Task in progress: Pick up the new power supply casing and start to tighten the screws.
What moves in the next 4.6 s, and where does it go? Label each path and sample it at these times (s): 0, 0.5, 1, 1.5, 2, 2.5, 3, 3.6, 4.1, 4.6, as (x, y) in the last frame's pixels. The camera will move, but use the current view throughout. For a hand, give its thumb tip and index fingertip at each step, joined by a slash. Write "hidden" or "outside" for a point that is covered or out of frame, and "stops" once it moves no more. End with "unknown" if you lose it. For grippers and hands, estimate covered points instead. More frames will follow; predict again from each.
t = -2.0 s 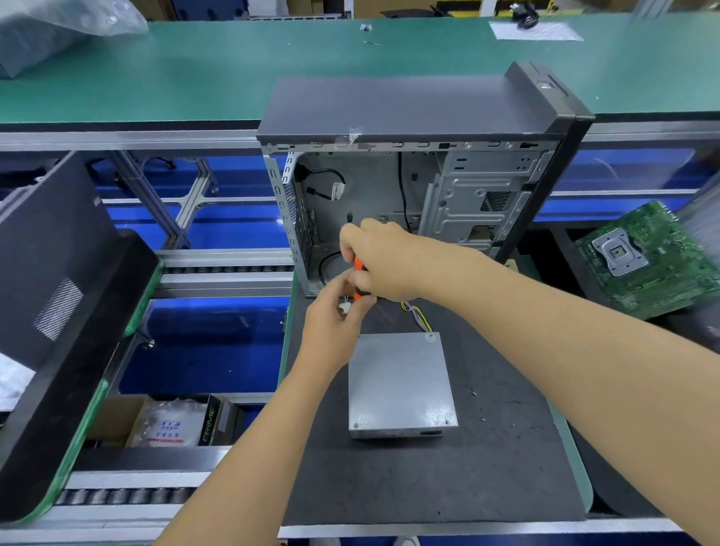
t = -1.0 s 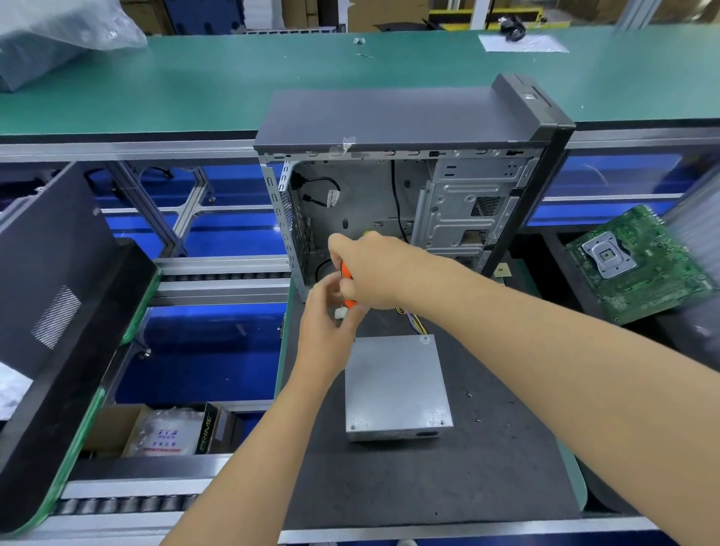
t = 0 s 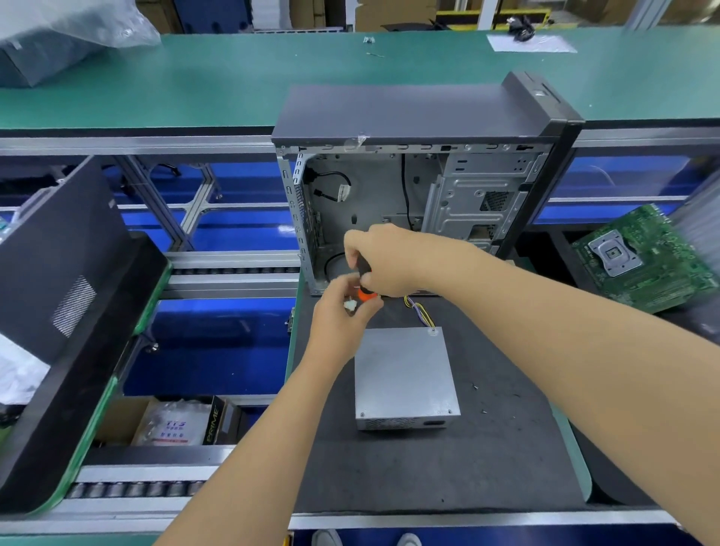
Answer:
orange and black screwdriver: (366, 288) (360, 284) (364, 288) (368, 288) (376, 291) (373, 291) (380, 291) (385, 286) (432, 245) (520, 292)
left hand: (381, 298)/(370, 283) (374, 298)/(370, 293) (377, 292)/(369, 286) (379, 292)/(368, 289) (348, 336)/(347, 319) (362, 336)/(362, 325) (364, 335)/(366, 326) (365, 330)/(367, 327) (402, 322)/(407, 324) (465, 405)/(481, 401)
right hand: (366, 274)/(360, 265) (360, 282)/(348, 265) (342, 275)/(358, 263) (340, 265)/(369, 253) (356, 259)/(387, 252) (368, 265)/(374, 254) (359, 273)/(384, 251) (380, 263)/(389, 255) (445, 218)/(454, 221) (545, 272)/(550, 284)

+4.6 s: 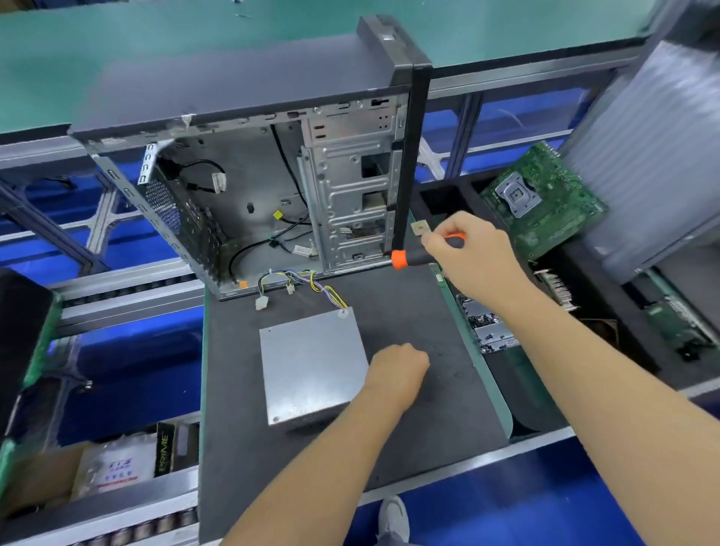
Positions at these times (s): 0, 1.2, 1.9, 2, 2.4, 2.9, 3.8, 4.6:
orange and black screwdriver: (407, 258) (369, 316) (341, 290) (333, 291) (339, 320) (323, 320) (245, 353) (248, 314)
grey metal power supply: (315, 367) (315, 367) (286, 331) (292, 333) (221, 377) stops
left hand: (388, 378)/(404, 371) (266, 348)/(253, 344) (270, 325)/(262, 360) (263, 330)/(272, 344) (274, 376)/(281, 368) (283, 379)/(283, 368) (251, 332)/(258, 337) (271, 333)/(265, 318)
right hand: (427, 232)/(435, 244) (388, 308)/(390, 317) (358, 282)/(363, 288) (349, 279)/(364, 277) (349, 294)/(361, 289) (325, 297)/(345, 286) (209, 324)/(209, 315) (250, 308)/(244, 291)

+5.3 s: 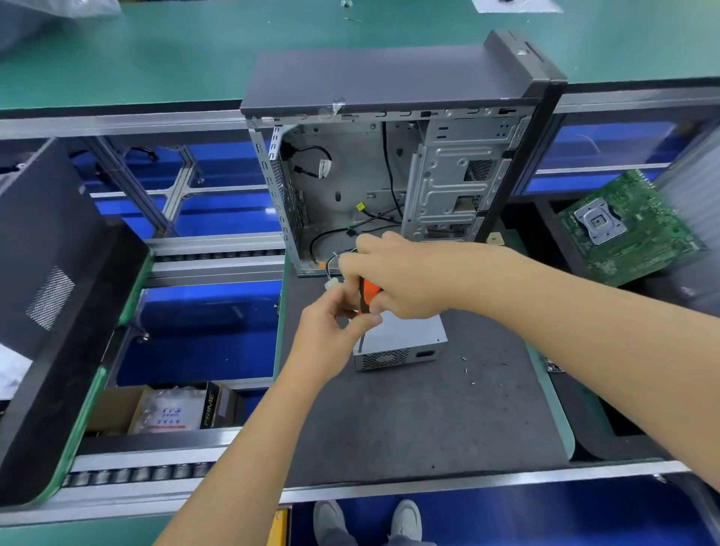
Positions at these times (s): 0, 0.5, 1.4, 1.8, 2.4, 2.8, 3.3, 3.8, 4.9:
orange and black screwdriver: (369, 294) (362, 286) (365, 312) (357, 293) (360, 313) (361, 303) (356, 305) (363, 298) (375, 308)
left hand: (376, 315)/(370, 306) (372, 311)/(380, 293) (386, 316)/(369, 300) (379, 317)/(355, 313) (391, 316)/(372, 304) (385, 313)/(373, 306) (371, 314)/(368, 304) (372, 315)/(378, 300) (378, 312)/(384, 298)
right hand: (370, 308)/(362, 290) (361, 297)/(358, 283) (349, 275)/(371, 265) (328, 316)/(352, 284) (337, 289)/(367, 270) (366, 314)/(352, 299) (358, 315)/(349, 300) (369, 304)/(352, 297) (381, 298)/(369, 279)

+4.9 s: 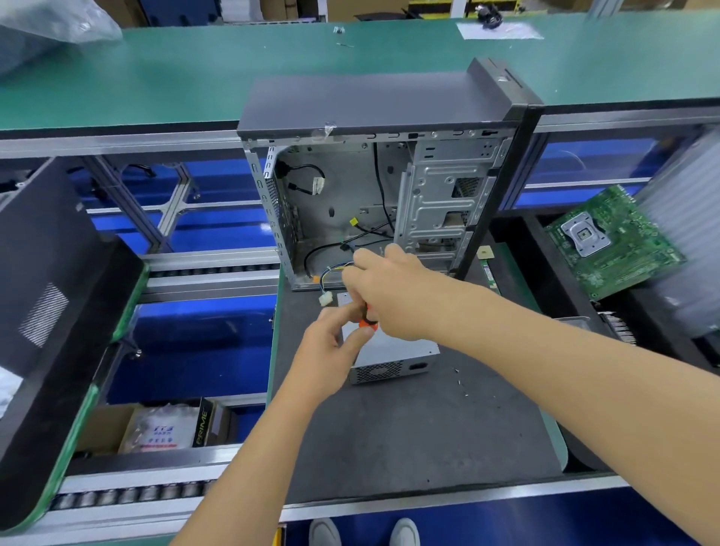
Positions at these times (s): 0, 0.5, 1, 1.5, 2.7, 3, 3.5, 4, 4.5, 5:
orange and black screwdriver: (367, 321) (358, 331) (352, 328) (358, 328) (361, 325) (359, 332) (354, 332) (349, 332) (346, 329) (348, 324)
left hand: (370, 325)/(376, 312) (382, 335)/(372, 319) (377, 328)/(365, 319) (383, 331)/(366, 319) (370, 328)/(380, 317) (376, 333)/(366, 318) (369, 337)/(363, 328) (370, 330)/(347, 328) (371, 329)/(359, 319) (367, 328)/(346, 324)
right hand: (372, 311)/(360, 293) (348, 308)/(352, 298) (347, 299)/(350, 289) (350, 297)/(358, 292) (362, 305)/(346, 286) (337, 301)/(359, 288) (328, 319)/(345, 295) (323, 317)/(344, 282) (325, 303)/(349, 276) (313, 300)/(349, 277)

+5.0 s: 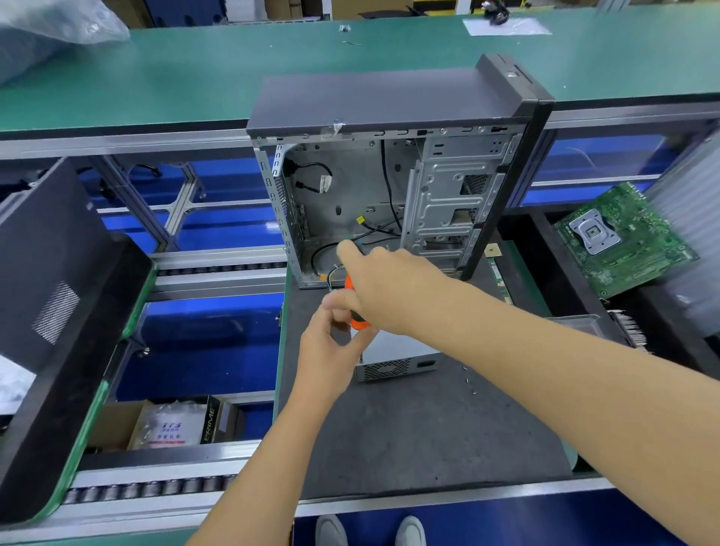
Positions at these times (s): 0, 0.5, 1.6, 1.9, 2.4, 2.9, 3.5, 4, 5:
orange and black screwdriver: (358, 321) (363, 326) (366, 326) (357, 303) (362, 305) (361, 301) (363, 297) (369, 301) (356, 302)
left hand: (376, 326)/(355, 321) (394, 324)/(378, 315) (393, 329)/(369, 321) (372, 322)/(368, 324) (373, 327)/(371, 325) (370, 322)/(375, 313) (375, 325)/(369, 326) (381, 324)/(377, 325) (377, 326)/(363, 328)
right hand: (323, 298)/(359, 274) (325, 303)/(363, 280) (328, 307)/(369, 283) (354, 317)/(344, 290) (354, 312)/(346, 298) (352, 314)/(346, 301) (331, 320)/(351, 302) (354, 321)/(360, 291) (335, 315)/(345, 287)

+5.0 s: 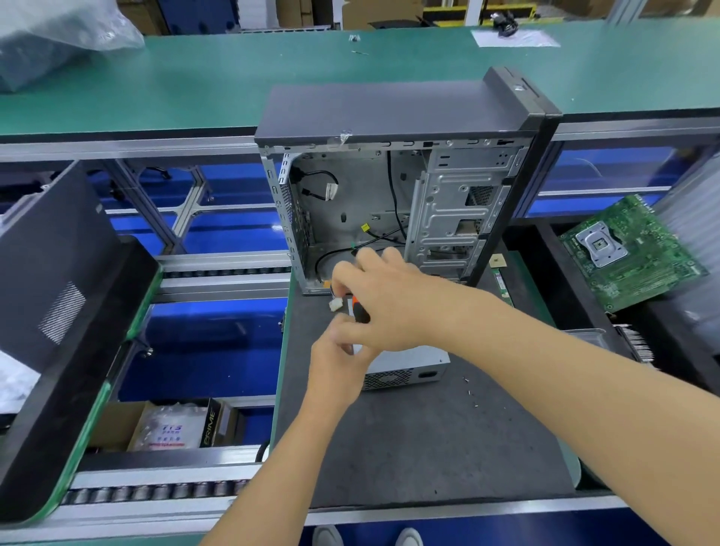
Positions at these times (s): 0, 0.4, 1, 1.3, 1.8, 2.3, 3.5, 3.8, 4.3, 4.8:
orange and black screwdriver: (359, 312) (358, 312) (364, 330) (359, 311) (362, 317) (371, 319) (368, 315) (367, 323) stops
left hand: (380, 336)/(365, 337) (373, 332)/(372, 336) (383, 330)/(366, 329) (376, 333)/(373, 322) (376, 335)/(378, 328) (383, 331)/(376, 309) (383, 336)/(376, 334) (384, 335)/(369, 322) (379, 339)/(382, 338) (378, 336)/(375, 334)
right hand: (337, 325)/(348, 297) (349, 324)/(347, 306) (325, 305)/(356, 285) (361, 311)/(345, 301) (364, 318)/(348, 313) (376, 317)/(355, 305) (354, 334)/(353, 305) (358, 313)/(362, 297) (356, 322)/(329, 308) (371, 324)/(343, 314)

